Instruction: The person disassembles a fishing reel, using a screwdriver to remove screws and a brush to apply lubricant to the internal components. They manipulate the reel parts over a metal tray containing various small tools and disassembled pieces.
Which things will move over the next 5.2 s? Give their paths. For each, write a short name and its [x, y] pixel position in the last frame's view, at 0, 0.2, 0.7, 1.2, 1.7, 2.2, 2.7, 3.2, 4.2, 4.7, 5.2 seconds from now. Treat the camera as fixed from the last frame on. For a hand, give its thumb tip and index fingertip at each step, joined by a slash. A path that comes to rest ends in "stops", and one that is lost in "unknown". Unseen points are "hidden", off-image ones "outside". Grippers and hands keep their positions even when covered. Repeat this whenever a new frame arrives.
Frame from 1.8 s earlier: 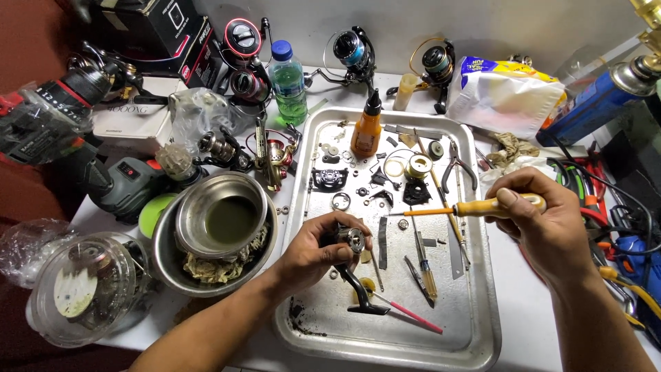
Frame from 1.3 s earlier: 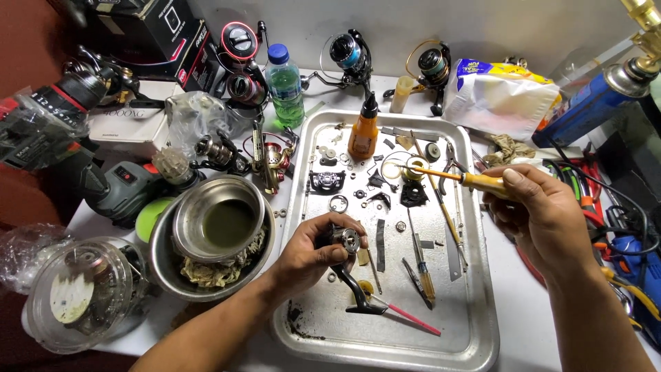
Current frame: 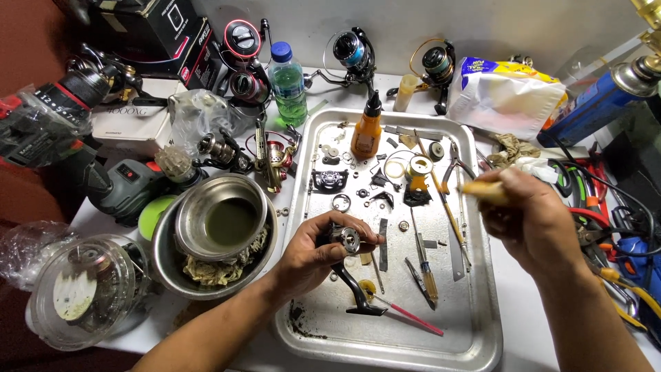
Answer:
black fishing reel body: [342, 246] [343, 245] [351, 256] [341, 235] [345, 247] [347, 248] [345, 250] [352, 258] [346, 244] [345, 243] [347, 249]
yellow-handled screwdriver with orange shaft: [475, 189] [484, 175] [414, 235] [415, 216] [376, 210] [434, 235] [438, 256] [450, 264] [450, 234] [450, 230] [457, 218]
small silver retainer plate: [350, 240] [350, 240] [365, 256] [353, 231] [352, 241] [360, 247] [365, 252] [377, 259] [366, 240] [362, 239] [360, 246]
left hand: [342, 252]/[360, 233] [343, 251]/[361, 234] [365, 271]/[376, 246] [350, 242]/[360, 223] [349, 255]/[360, 229] [353, 267]/[366, 238] [363, 272]/[369, 244] [377, 284]/[378, 253] [367, 258]/[372, 238] [357, 251]/[369, 234] [355, 249]/[366, 238]
right hand: [502, 176]/[482, 185] [485, 202]/[467, 171] [402, 259]/[393, 247] [405, 233]/[399, 227] [379, 228]/[380, 223] [445, 256]/[431, 233] [447, 273]/[442, 253] [457, 266]/[449, 262] [478, 239]/[474, 201] [486, 243]/[483, 219] [490, 226]/[487, 205]

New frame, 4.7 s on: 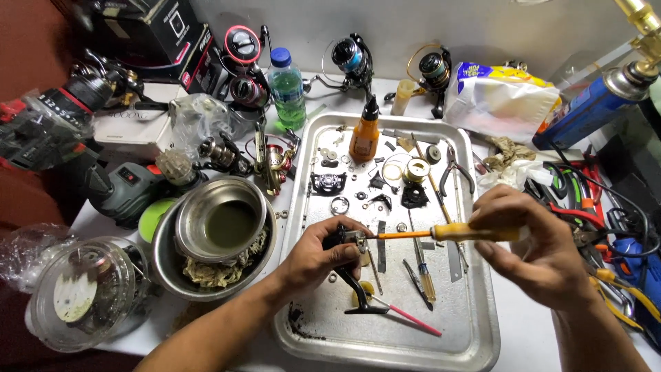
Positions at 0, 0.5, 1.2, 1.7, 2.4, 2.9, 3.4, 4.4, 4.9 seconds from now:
black fishing reel body: [344, 245] [345, 251] [345, 267] [350, 272] [347, 259] [339, 255] [342, 242] stops
yellow-handled screwdriver with orange shaft: [446, 232] [453, 221] [468, 198] [398, 231] [392, 197] [374, 212] [419, 209] [443, 250] [442, 252]
small silver retainer plate: [360, 241] [359, 248] [352, 261] [362, 268] [359, 254] [347, 247] [357, 238] [366, 248] [366, 248]
left hand: [355, 253]/[367, 237] [354, 250]/[364, 240] [352, 235]/[363, 247] [364, 235]/[368, 249] [352, 222]/[362, 231] [334, 227]/[352, 229] [353, 257]/[354, 227] [357, 258]/[363, 234] [358, 260]/[364, 238]
right hand: [481, 245]/[478, 222] [485, 229]/[483, 208] [500, 206]/[491, 192] [379, 254]/[372, 243] [384, 217]/[386, 214] [381, 233]/[384, 229] [430, 228]/[425, 211] [457, 259]/[447, 247] [457, 262]/[445, 249]

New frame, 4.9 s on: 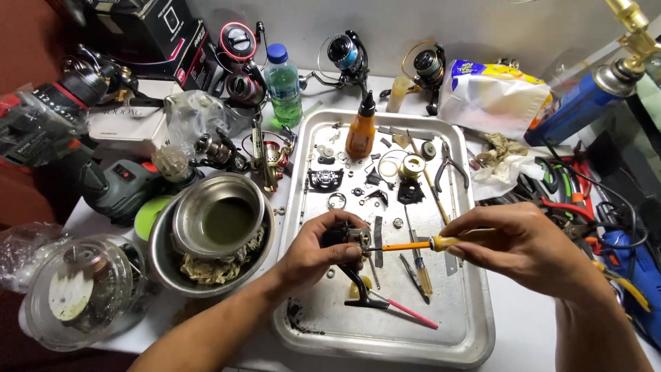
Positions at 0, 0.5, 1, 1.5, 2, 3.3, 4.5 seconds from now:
yellow-handled screwdriver with orange shaft: [439, 244] [439, 244] [439, 235] [437, 233] [437, 229] [470, 205] [444, 255]
small silver retainer plate: [365, 241] [364, 235] [363, 233] [359, 232] [359, 229] [395, 220] [390, 247]
round metal bearing housing: hidden hidden hidden hidden [351, 227] [357, 230] [365, 245]
left hand: [357, 253]/[362, 232] [359, 245]/[360, 227] [356, 242]/[358, 224] [354, 242]/[356, 221] [353, 242]/[354, 219] [351, 248]/[350, 221] [354, 261]/[360, 237]
right hand: [453, 252]/[442, 241] [467, 247]/[444, 230] [464, 230]/[455, 212] [464, 233]/[451, 205] [467, 244]/[460, 200] [504, 212]/[486, 193] [432, 265]/[432, 237]

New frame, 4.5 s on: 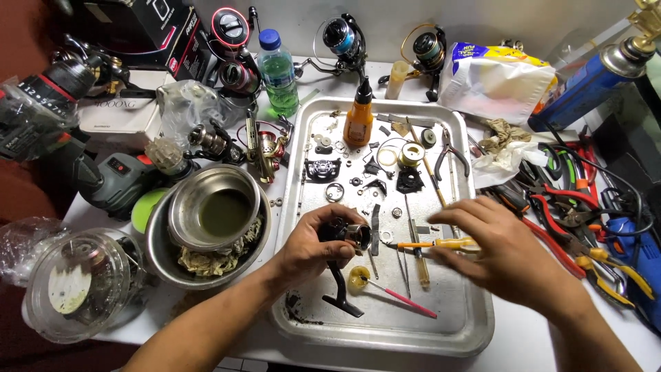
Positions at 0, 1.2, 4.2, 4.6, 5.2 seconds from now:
black fishing reel body: [341, 235] [363, 214] [381, 202] [378, 204] [373, 213]
round metal bearing housing: [362, 235] [419, 206] stops
left hand: [350, 251]/[356, 227] [345, 199]/[361, 181] unknown
right hand: [429, 254]/[430, 225] [373, 259]/[383, 248] [404, 232]/[416, 235] [399, 234]/[413, 238] [397, 237]/[412, 240]

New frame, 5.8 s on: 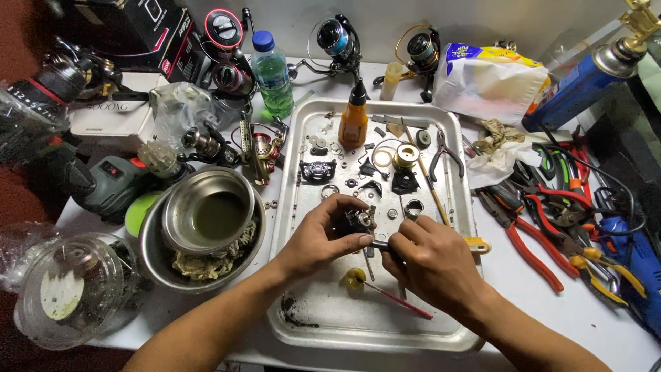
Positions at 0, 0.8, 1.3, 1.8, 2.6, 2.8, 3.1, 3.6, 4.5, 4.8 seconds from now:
black fishing reel body: [355, 222] [338, 224] [335, 225] [337, 229] [341, 224] [341, 225] [336, 221] [334, 234] [322, 210] [327, 218]
beige ring washer: [383, 157] [383, 157] [376, 157] [378, 157] [420, 186] [418, 183] [418, 168] [379, 158] stops
left hand: [370, 239]/[366, 213] [353, 236]/[348, 209] [347, 236]/[346, 209] [350, 246]/[347, 213] [333, 239]/[354, 209] [327, 234]/[352, 205] [328, 233]/[346, 203] [337, 251]/[349, 224] [323, 219]/[328, 194] [326, 232]/[334, 201]
right hand: [386, 249]/[400, 252] [437, 168]/[442, 165] [382, 164]/[382, 158] [383, 166]/[385, 154] [429, 197]/[428, 194] [423, 196]/[422, 192] [406, 181]/[408, 175] [386, 162]/[388, 149] [426, 186]/[427, 182] [398, 214]/[394, 204]

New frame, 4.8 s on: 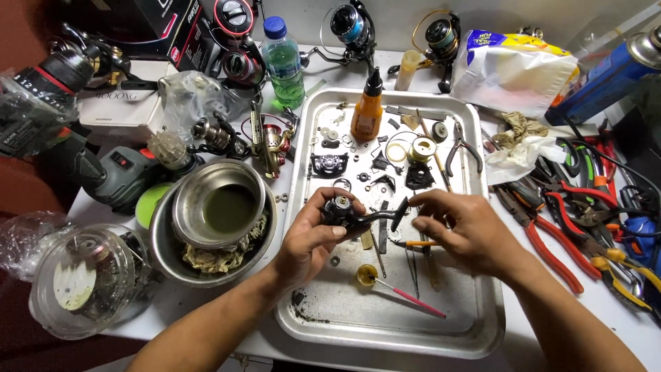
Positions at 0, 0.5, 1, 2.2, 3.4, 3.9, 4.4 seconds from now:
black fishing reel body: [342, 214] [366, 236] [354, 229] [338, 222] stops
pink-handled brush: [410, 298] [410, 298] [410, 298] [405, 283] [390, 255] stops
left hand: [341, 229]/[348, 197] [345, 221]/[366, 211] [338, 207]/[352, 204] [324, 199]/[325, 198] [324, 197]/[327, 197] [326, 201]/[331, 200] [326, 203]/[332, 201]
right hand: [416, 211]/[411, 200] [425, 205]/[414, 216] [434, 198]/[428, 197] [415, 295]/[424, 291] [383, 261]/[372, 260] [381, 271]/[369, 267] [381, 269]/[373, 262]

